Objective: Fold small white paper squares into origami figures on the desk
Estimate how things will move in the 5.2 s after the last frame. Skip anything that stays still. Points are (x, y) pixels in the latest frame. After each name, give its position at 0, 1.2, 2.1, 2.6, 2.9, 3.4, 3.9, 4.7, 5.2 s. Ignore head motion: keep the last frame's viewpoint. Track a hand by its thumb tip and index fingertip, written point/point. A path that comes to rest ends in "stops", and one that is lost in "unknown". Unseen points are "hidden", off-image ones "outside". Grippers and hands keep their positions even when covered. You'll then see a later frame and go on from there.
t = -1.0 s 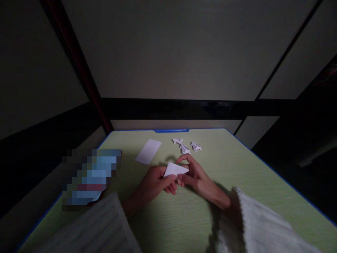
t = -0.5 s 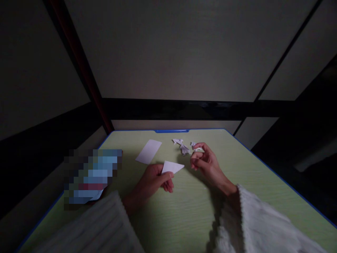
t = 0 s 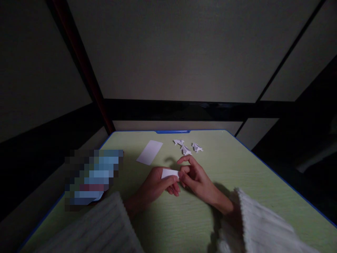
white origami paper: (171, 174) (172, 164) (173, 170) (177, 171) (178, 171) (176, 169) (176, 170) (178, 170) (180, 184)
left hand: (179, 177)/(180, 186) (169, 164)/(167, 167) (175, 171)/(174, 177) (177, 173)/(182, 173) (178, 173)/(182, 173) (173, 168)/(177, 172) (173, 169)/(177, 177) (178, 176)/(178, 187) (185, 183)/(181, 196)
right hand: (179, 172)/(179, 164) (180, 178)/(176, 172) (177, 177)/(174, 178) (177, 170)/(181, 178) (177, 171)/(180, 178) (174, 169)/(179, 172) (180, 163)/(183, 174) (178, 167)/(184, 176) (176, 168)/(181, 181)

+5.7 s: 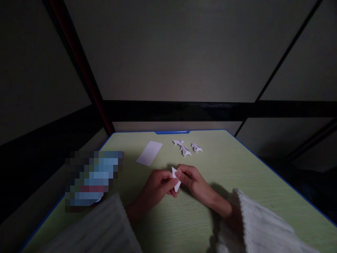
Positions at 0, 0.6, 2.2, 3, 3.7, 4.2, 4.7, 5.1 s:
white origami paper: (176, 180) (175, 187) (178, 175) (176, 174) (177, 179) (178, 166) (177, 171) (175, 172)
left hand: (180, 178)/(178, 190) (176, 170)/(168, 180) (172, 167)/(169, 186) (178, 175)/(174, 187) (175, 175)/(175, 186) (169, 166)/(169, 178) (173, 173)/(169, 181) (173, 174)/(167, 184)
right hand: (174, 172)/(177, 184) (176, 178)/(185, 189) (178, 172)/(175, 179) (171, 186)/(183, 187) (178, 182)/(180, 188) (187, 160)/(189, 170) (183, 163)/(187, 173) (179, 170)/(186, 170)

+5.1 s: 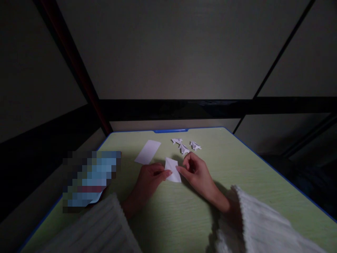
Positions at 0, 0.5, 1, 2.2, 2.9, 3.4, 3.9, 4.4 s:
white origami paper: (173, 170) (172, 174) (175, 179) (167, 165) (171, 180) (171, 182) (170, 188) (175, 186)
left hand: (171, 172)/(165, 182) (173, 177)/(167, 185) (180, 186)/(173, 190) (157, 158)/(153, 159) (169, 169)/(169, 167) (171, 169)/(171, 167) (172, 172)/(173, 176) (174, 173)/(176, 170)
right hand: (178, 168)/(185, 168) (171, 177)/(180, 182) (176, 181)/(178, 187) (179, 167)/(182, 165) (174, 168)/(176, 173) (174, 169)/(178, 174) (172, 175)/(177, 174) (174, 170)/(180, 170)

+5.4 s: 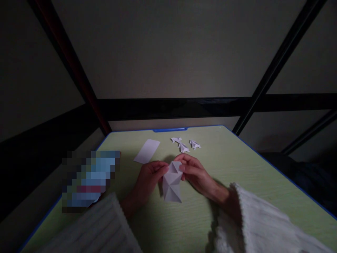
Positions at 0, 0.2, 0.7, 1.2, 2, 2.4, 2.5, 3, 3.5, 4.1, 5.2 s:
white origami paper: (172, 181) (174, 183) (174, 188) (172, 185) (170, 182) (169, 178) (168, 178) (170, 176) (172, 185) (172, 189) (171, 192)
left hand: (171, 168)/(171, 170) (171, 169)/(171, 170) (173, 171)/(173, 171) (171, 171)/(171, 170) (167, 167)/(168, 167) (164, 164)/(165, 162) (164, 163)/(164, 162) (164, 162)/(164, 162) (168, 170)/(169, 169) (172, 169)/(171, 172) (174, 173)/(172, 176)
right hand: (179, 165)/(177, 163) (181, 160)/(180, 164) (175, 168)/(181, 174) (178, 166)/(180, 173) (173, 167)/(180, 180) (174, 167)/(177, 178) (175, 166)/(178, 178) (181, 161)/(181, 175) (175, 170)/(181, 177) (175, 171)/(182, 181) (174, 173)/(180, 182)

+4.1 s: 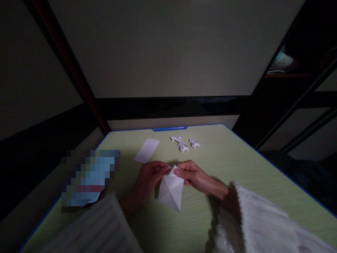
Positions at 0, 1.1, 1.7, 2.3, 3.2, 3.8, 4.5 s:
white origami paper: (172, 188) (170, 191) (172, 184) (171, 189) (177, 192) (176, 194) (171, 175)
left hand: (171, 168)/(170, 171) (174, 172)/(172, 175) (173, 172)/(176, 170) (174, 176)/(174, 171) (173, 175)/(171, 185) (174, 175)/(166, 184) (168, 165)/(162, 170)
right hand: (174, 170)/(182, 180) (174, 172)/(180, 180) (173, 169)/(180, 175) (175, 170)/(179, 175) (173, 171)/(178, 178) (168, 182)/(178, 184) (172, 172)/(179, 168)

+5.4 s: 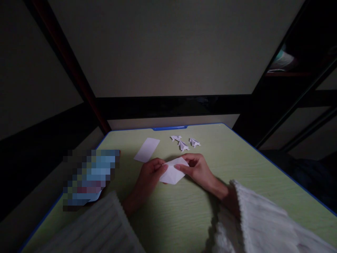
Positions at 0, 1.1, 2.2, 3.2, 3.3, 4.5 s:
left hand: (170, 166)/(167, 169) (169, 167)/(166, 165) (172, 168)/(174, 171) (174, 172)/(177, 166) stops
right hand: (174, 167)/(175, 164) (172, 171)/(178, 160) (171, 169)/(175, 167) (177, 172)/(178, 166) (180, 169)/(178, 163) (173, 169)/(176, 170)

